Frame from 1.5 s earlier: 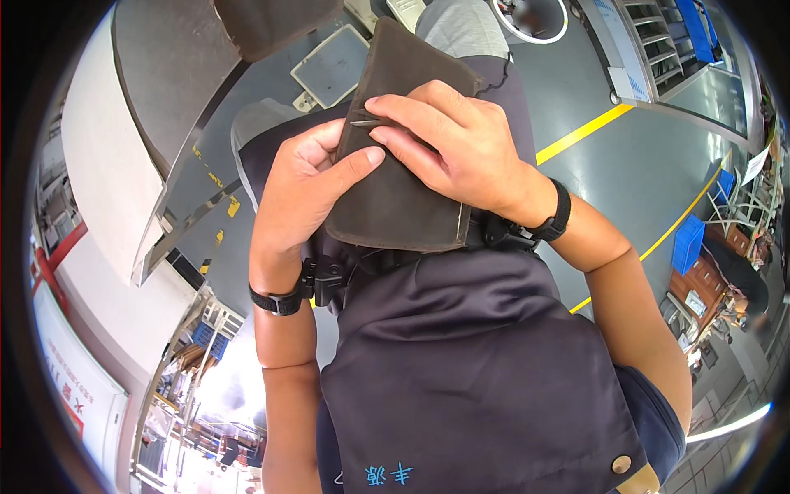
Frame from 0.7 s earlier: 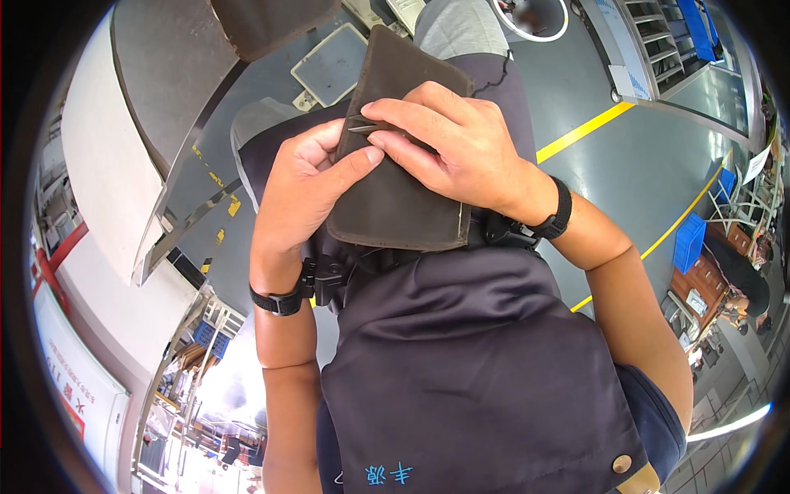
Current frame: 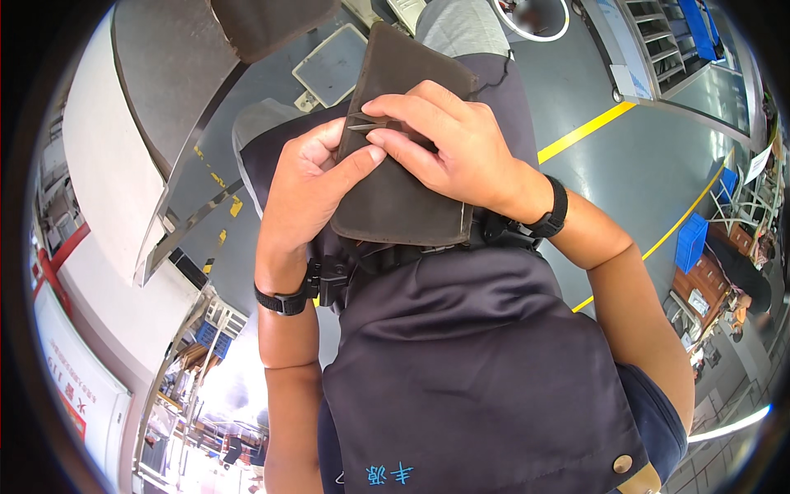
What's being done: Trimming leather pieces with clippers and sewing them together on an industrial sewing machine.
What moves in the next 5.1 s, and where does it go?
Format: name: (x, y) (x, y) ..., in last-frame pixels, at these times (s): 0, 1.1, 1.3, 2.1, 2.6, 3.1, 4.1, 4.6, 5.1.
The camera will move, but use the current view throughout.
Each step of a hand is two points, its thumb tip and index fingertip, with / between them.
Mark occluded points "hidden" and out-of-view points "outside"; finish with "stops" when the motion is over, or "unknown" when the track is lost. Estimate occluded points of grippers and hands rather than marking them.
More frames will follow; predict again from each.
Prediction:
dark brown stitched leather piece: (405, 152) (402, 141) (407, 133) (407, 133) (402, 113) (407, 133) (395, 138) (423, 130) (415, 143)
metal thread clippers: (390, 126) (450, 86) (393, 147) (394, 127) (444, 103) outside outside outside (485, 28)
left hand: (379, 148)/(385, 128) (376, 145)/(382, 115) (380, 165)/(384, 121) (388, 152)/(394, 134) (374, 131)/(387, 116) (366, 120)/(373, 102) (361, 127)/(373, 97) (371, 129)/(378, 80) (360, 152)/(365, 94)
right hand: (383, 137)/(378, 113) (401, 106)/(394, 76) (383, 147)/(355, 119) (375, 138)/(379, 135) (402, 103)/(401, 98) outside outside outside (452, 42)/(453, 59)

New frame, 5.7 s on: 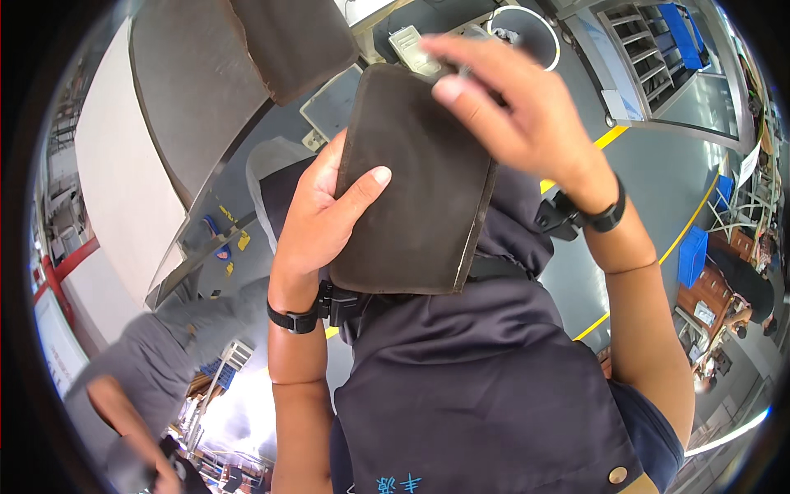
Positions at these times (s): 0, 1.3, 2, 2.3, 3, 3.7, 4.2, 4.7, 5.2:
dark brown stitched leather piece: (413, 183) (406, 187) (406, 189) (407, 191) (409, 192) (416, 184) (422, 179) (431, 177) (412, 179)
metal thread clippers: (469, 78) (384, 138) (383, 141) (399, 123) (423, 130) (443, 113) (585, 12) (592, 34) (502, 76)
right hand: (447, 92)/(442, 58) (388, 153)/(378, 123) (379, 159)/(375, 126) (384, 150)/(385, 113) (379, 158)/(379, 112) (397, 120)/(399, 101) (559, 7)/(554, 11) (569, 23)/(562, 27) (488, 71)/(469, 84)

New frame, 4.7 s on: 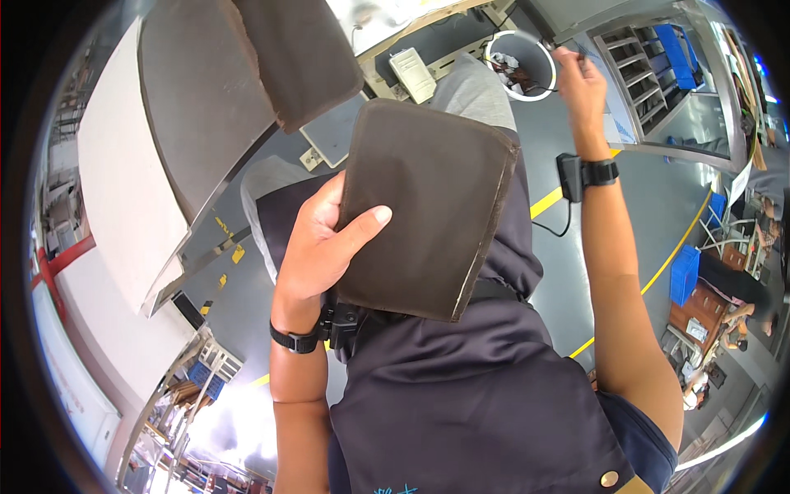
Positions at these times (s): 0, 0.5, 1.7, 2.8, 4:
dark brown stitched leather piece: (423, 207) (405, 209) (382, 219) (390, 204) (381, 200)
metal thread clippers: (581, 62) (493, 109) (416, 312) (395, 167) (565, 104)
left hand: (385, 214)/(387, 168) (368, 209)/(371, 169) (328, 197)/(354, 164) (358, 218)/(362, 158) (358, 187)/(364, 178)
right hand: (560, 51)/(553, 55) (479, 104)/(461, 115) (426, 302)/(379, 287) (396, 178)/(387, 150) (586, 89)/(565, 22)

